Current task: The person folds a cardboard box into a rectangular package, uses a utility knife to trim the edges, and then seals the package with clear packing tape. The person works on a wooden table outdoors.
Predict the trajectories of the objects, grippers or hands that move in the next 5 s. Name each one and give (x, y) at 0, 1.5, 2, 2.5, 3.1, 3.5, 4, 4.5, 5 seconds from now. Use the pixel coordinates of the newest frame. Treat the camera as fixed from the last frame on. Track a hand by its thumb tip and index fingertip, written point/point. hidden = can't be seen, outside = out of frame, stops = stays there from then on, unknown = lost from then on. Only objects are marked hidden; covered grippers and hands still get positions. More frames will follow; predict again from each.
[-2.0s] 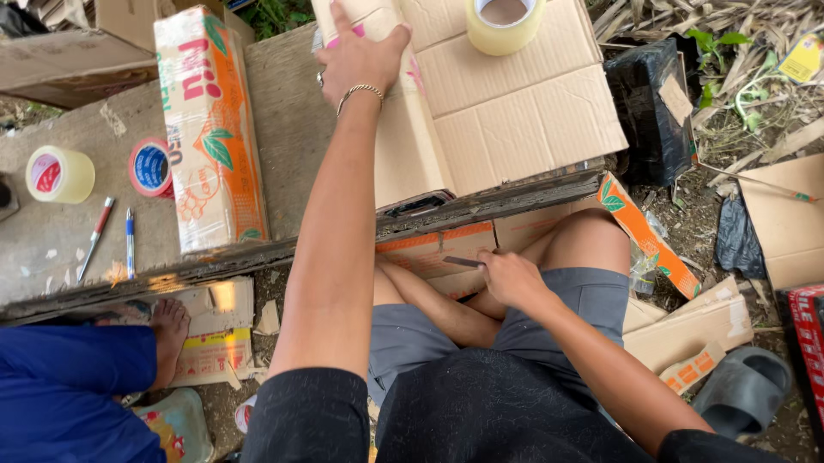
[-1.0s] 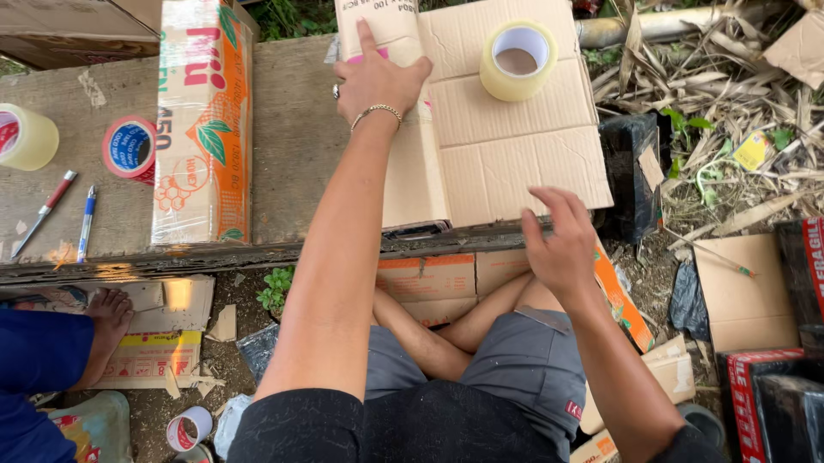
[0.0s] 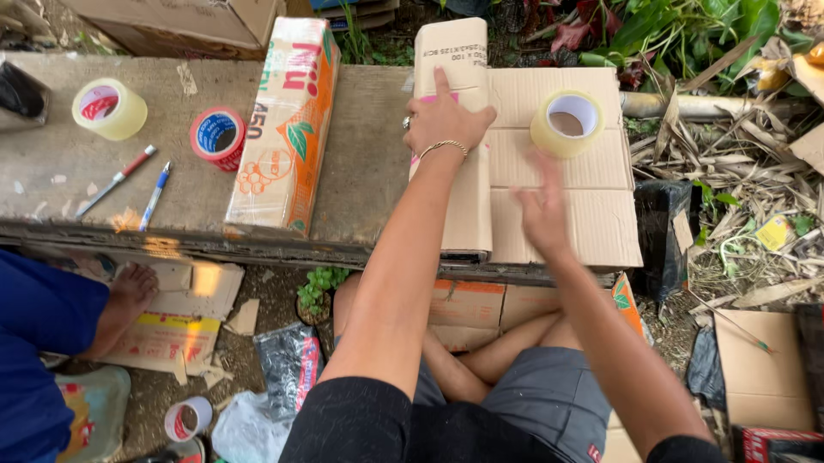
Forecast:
folded cardboard package with pink label: (457, 135) (462, 115) (458, 131) (456, 138) (463, 137) (461, 127) (459, 142) (463, 146) (474, 149)
left hand: (491, 112)/(433, 63) (492, 96)/(430, 62) (492, 99)/(432, 57) (483, 94)/(414, 61) (440, 130)/(427, 86) (440, 135)/(424, 86) (440, 149)/(421, 102) (445, 151)/(423, 101) (443, 122)/(445, 122)
right hand: (518, 186)/(533, 144) (275, 149)/(237, 126) (509, 79)/(497, 65) (473, 160)/(492, 116) (496, 154)/(501, 121) (519, 152)/(499, 143) (484, 99)/(487, 134) (473, 92)/(486, 129) (500, 87)/(478, 113)

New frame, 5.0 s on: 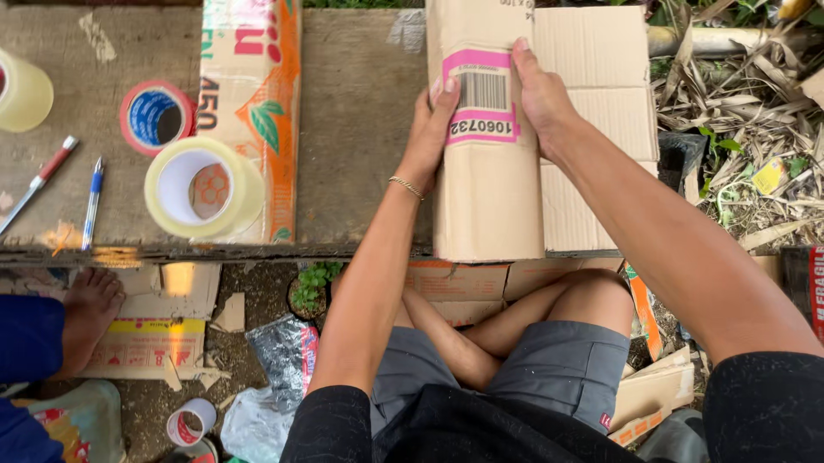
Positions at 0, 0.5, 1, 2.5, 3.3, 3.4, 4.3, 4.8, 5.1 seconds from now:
folded cardboard package with pink label: (485, 118) (506, 122) (510, 116) (517, 127) (515, 103) (514, 109) (527, 134) (509, 121) (500, 108)
left hand: (449, 89)/(443, 82) (514, 94)/(473, 78) (545, 83)/(482, 69) (547, 88)/(484, 71) (557, 76)/(473, 60) (552, 88)/(471, 67) (543, 106)/(495, 64) (519, 112)/(459, 65) (512, 65)/(466, 36)
right hand: (521, 40)/(488, 71) (564, 49)/(521, 74) (573, 58)/(559, 98) (540, 252)/(566, 182) (552, 27)/(528, 33) (505, 54)/(523, 63) unknown

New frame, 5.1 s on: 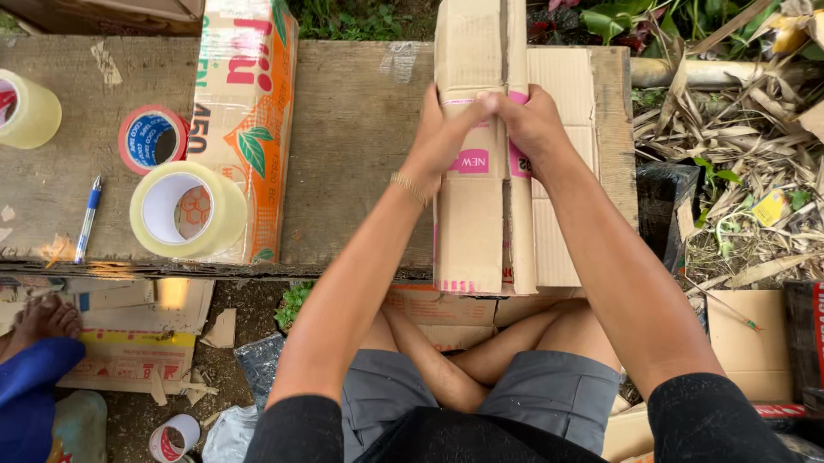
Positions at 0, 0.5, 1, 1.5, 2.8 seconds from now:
folded cardboard package with pink label: (484, 141) (482, 145) (483, 152) (485, 156) (475, 163)
left hand: (494, 103)/(455, 71) (523, 31)/outside (507, 25)/outside (486, 38)/(461, 29) (484, 226)/(432, 166)
right hand: (487, 93)/(501, 90) (498, 83)/(497, 72) (532, 2)/(495, 27) (503, 42)/(503, 12) (508, 221)/(515, 163)

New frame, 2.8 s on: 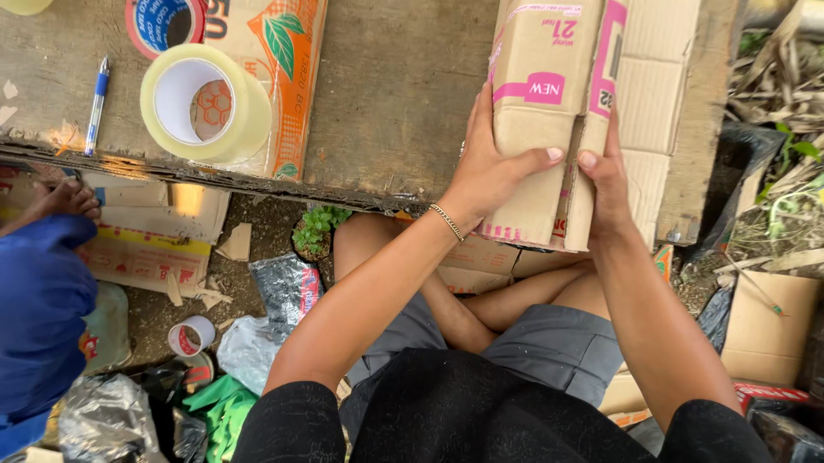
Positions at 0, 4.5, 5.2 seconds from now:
folded cardboard package with pink label: (556, 84) hidden (535, 100)
right hand: (583, 158)/(601, 91) (342, 219)/(336, 199) (519, 304)/(523, 296)

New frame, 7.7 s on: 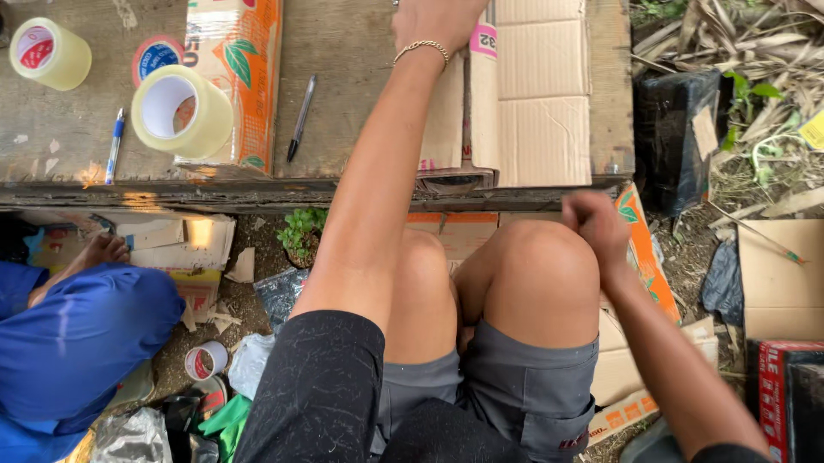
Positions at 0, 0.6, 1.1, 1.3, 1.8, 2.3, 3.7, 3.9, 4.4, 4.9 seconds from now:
folded cardboard package with pink label: (461, 58) (452, 57) (453, 61) (447, 61) (448, 64) (452, 65) (455, 75) (452, 78) (453, 78) (451, 68)
utility knife blade: hidden (565, 78) (521, 116) (529, 85) (536, 74) (523, 3) (515, 54) stops
left hand: outside/(450, 7) outside outside (473, 3)/outside (470, 10)/outside (477, 22)/outside (445, 134)/(412, 96) (451, 129)/(417, 87) (453, 124)/(409, 85) (490, 11)/outside
right hand: (568, 205)/(576, 204) (557, 101)/(573, 85) (538, 121)/(533, 126) (554, 96)/(542, 91) (539, 82)/(539, 77) (524, 20)/outside (464, 111)/(498, 59) (479, 113)/(499, 60) (472, 120)/(495, 64) (466, 120)/(496, 65)

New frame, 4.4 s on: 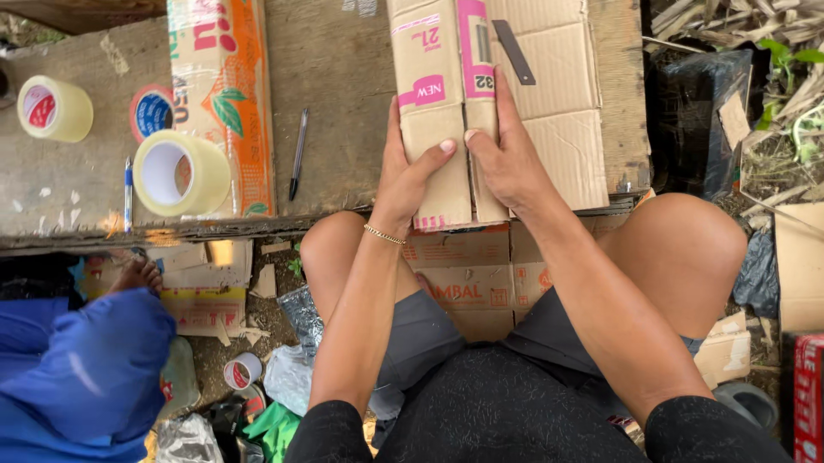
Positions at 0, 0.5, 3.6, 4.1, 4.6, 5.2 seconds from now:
folded cardboard package with pink label: (448, 90) (446, 78) (461, 95) (464, 88) stops
utility knife blade: (514, 51) (514, 51) hidden hidden hidden (520, 271)
left hand: (450, 146)/(401, 97) (485, 9)/outside outside/(457, 4) outside/(452, 9) outside/(450, 5) outside

